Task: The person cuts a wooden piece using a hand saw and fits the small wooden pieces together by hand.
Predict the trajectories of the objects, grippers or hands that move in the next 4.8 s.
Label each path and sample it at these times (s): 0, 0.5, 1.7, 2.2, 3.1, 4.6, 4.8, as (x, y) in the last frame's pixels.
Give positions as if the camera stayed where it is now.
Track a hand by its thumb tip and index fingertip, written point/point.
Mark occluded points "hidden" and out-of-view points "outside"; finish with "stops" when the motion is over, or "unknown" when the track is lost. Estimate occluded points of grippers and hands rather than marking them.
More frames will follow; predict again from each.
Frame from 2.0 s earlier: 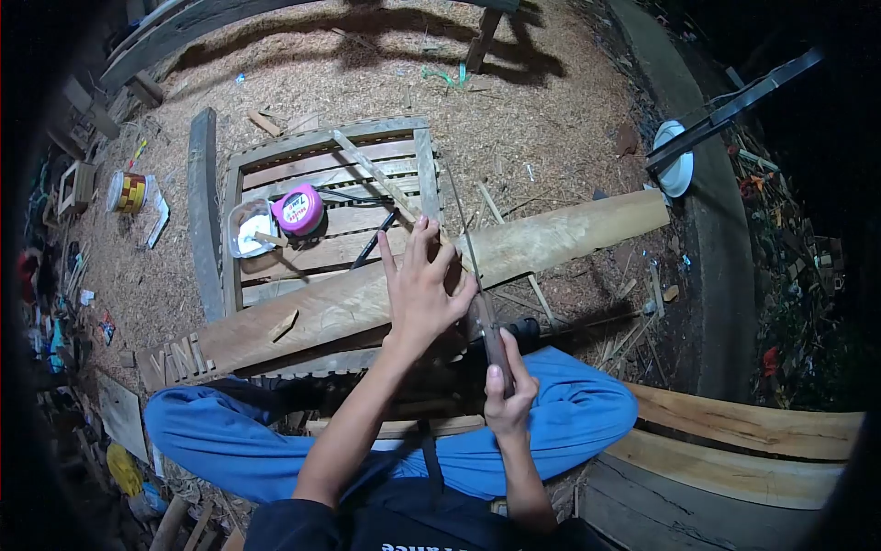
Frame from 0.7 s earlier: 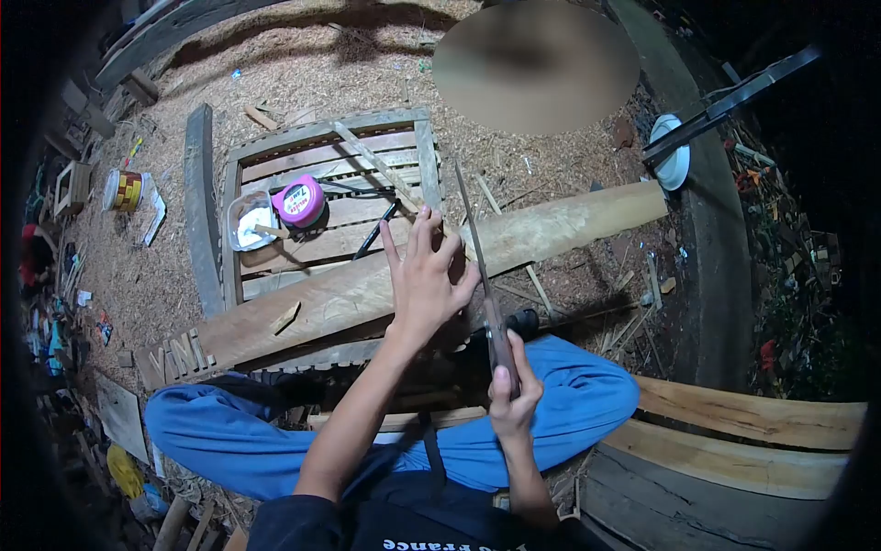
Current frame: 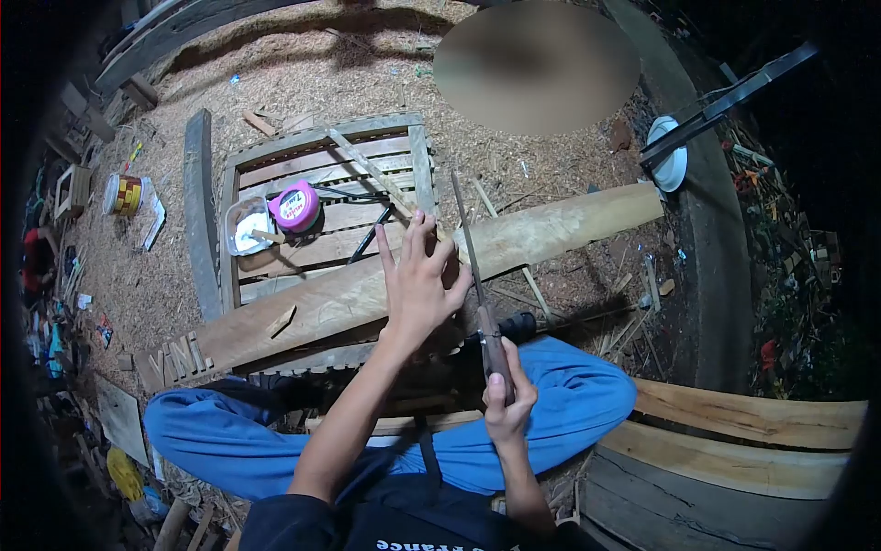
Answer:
hand saw with brown handle: (480, 295) (478, 286) (480, 270) (477, 271) (474, 275) stops

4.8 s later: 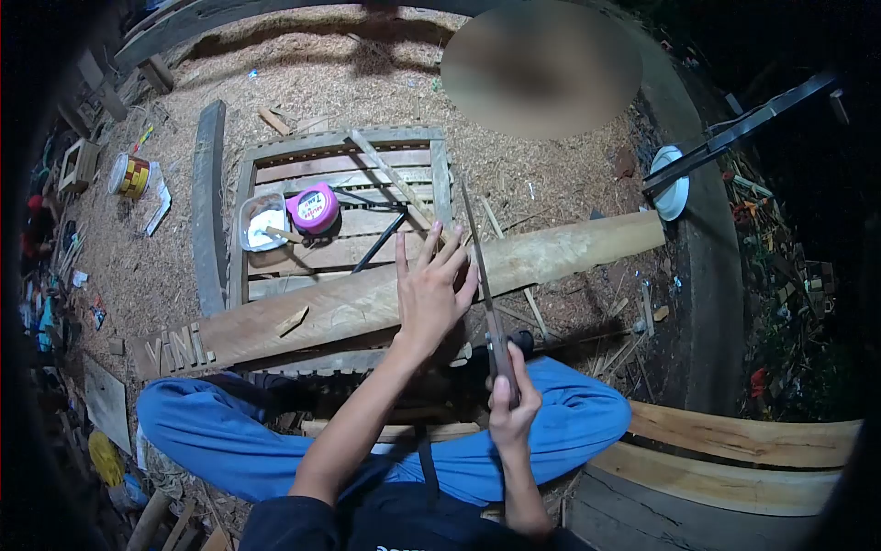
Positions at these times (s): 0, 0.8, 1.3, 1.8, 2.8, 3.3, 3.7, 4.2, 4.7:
right hand: (497, 373)/(506, 343) (499, 359)/(507, 328) (503, 384)/(510, 355) (499, 360)/(505, 332) (499, 369)/(507, 340) (506, 382)/(511, 352) (497, 367)/(504, 339) (502, 384)/(509, 354) (496, 353)/(504, 325)

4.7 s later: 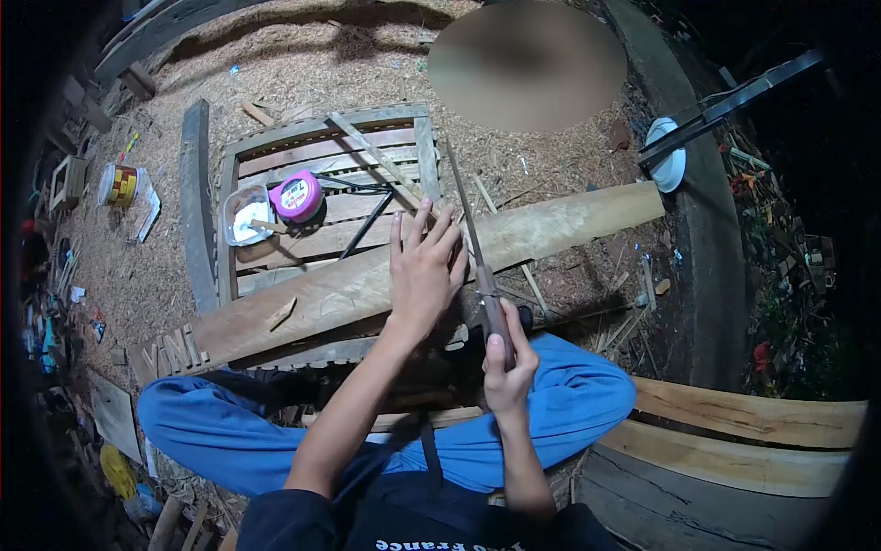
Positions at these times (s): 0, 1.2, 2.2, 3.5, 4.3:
hand saw with brown handle: (480, 264) (479, 256) (550, 202) (377, 165) (378, 176)
long thin wooden strip: (395, 172) (395, 176) (395, 169) (294, 317) (344, 306)
left hand: (462, 247)/(457, 236) (462, 245)/(456, 234) (463, 210)/(496, 190) (309, 296)/(308, 267) (362, 287)/(350, 253)
right hand: (492, 334)/(500, 305) (494, 328)/(500, 300) (545, 296)/(556, 261) (384, 246)/(389, 214) (369, 266)/(370, 242)

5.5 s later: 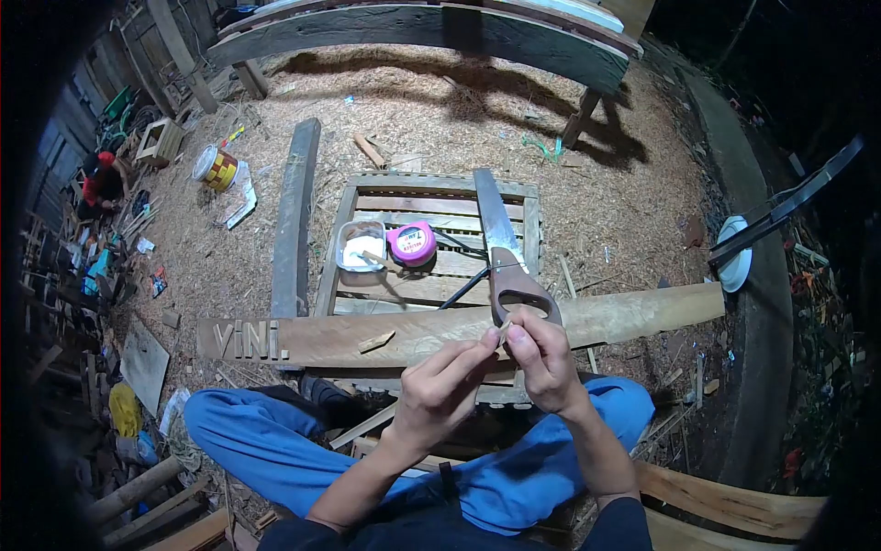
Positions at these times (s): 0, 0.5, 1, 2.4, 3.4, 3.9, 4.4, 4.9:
long thin wooden strip: (427, 388) (427, 392) (419, 389) (456, 362) (468, 310) (507, 298) (535, 294) (550, 291)
left hand: (481, 366)/(496, 331) (484, 368)/(496, 332) (479, 353)/(478, 338) (478, 368)/(492, 331) (507, 351)/(532, 331) (531, 323)/(557, 310) (568, 316)/(601, 284) (580, 310)/(604, 285)
right hand: (509, 328)/(509, 341) (506, 331)/(502, 344) (485, 340)/(497, 337) (499, 363)/(503, 339) (525, 370)/(540, 346) (550, 350)/(566, 323) (586, 323)/(602, 294) (600, 314)/(615, 289)

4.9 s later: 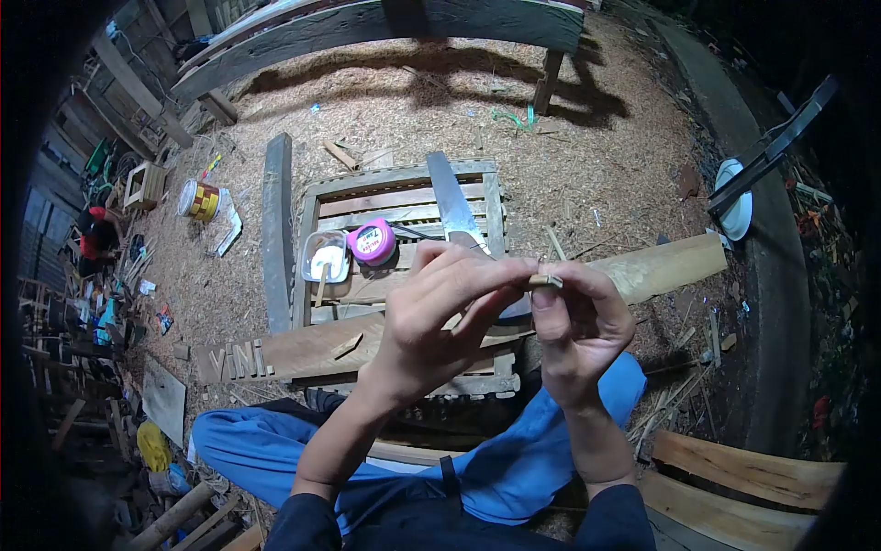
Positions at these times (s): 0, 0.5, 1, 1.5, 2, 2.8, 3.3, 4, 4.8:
hand saw with brown handle: (458, 220) (458, 220) (453, 235) (482, 245) (512, 298) (505, 319) (496, 312) (498, 321) (494, 321)
long thin wooden strip: (461, 280) (453, 265) (433, 258) (422, 267) (438, 238) (423, 245) (428, 238) (436, 237) (441, 233)
left hand: (511, 294)/(525, 263) (463, 352)/(469, 331) (434, 356)/(434, 345) (459, 361)/(454, 343) (490, 326)/(486, 310) (486, 312)/(478, 300) (487, 312)/(476, 306) (487, 314)/(481, 306) (489, 316)/(485, 306)
right hand: (529, 298)/(543, 266) (470, 371)/(472, 348) (464, 319)/(468, 268) (493, 316)/(494, 265) (522, 380)/(544, 347) (516, 382)/(529, 356) (507, 381)/(519, 355) (511, 385)/(524, 361) (499, 391)/(514, 369)

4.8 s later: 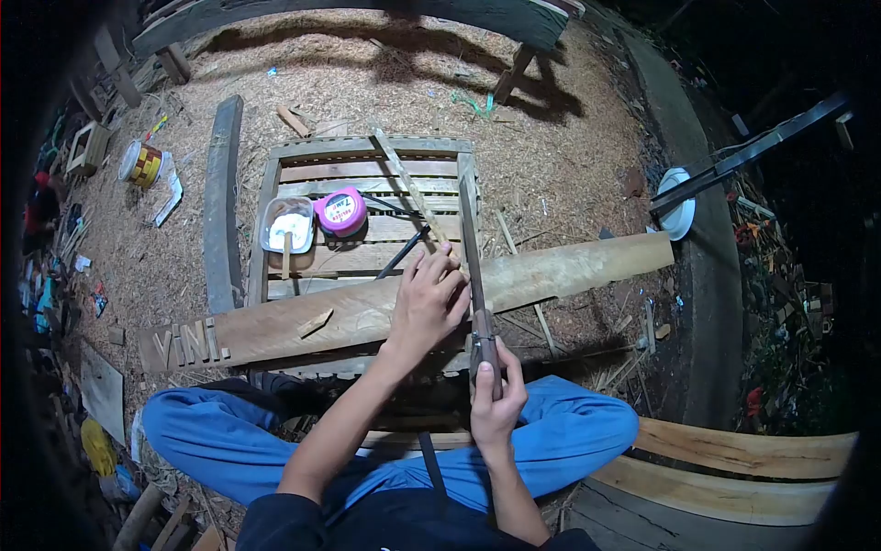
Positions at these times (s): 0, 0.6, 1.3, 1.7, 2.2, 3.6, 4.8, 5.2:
hand saw with brown handle: (478, 296) (482, 307) (483, 303) (484, 324) (487, 330) (482, 319) (483, 314) (488, 324)
right hand: (483, 366)/(492, 345) (489, 375)/(496, 353) (488, 361)/(496, 340) (492, 393)/(496, 372) (494, 394)/(498, 375) (487, 388)/(496, 367) (485, 368)/(491, 351) (493, 384)/(501, 365)

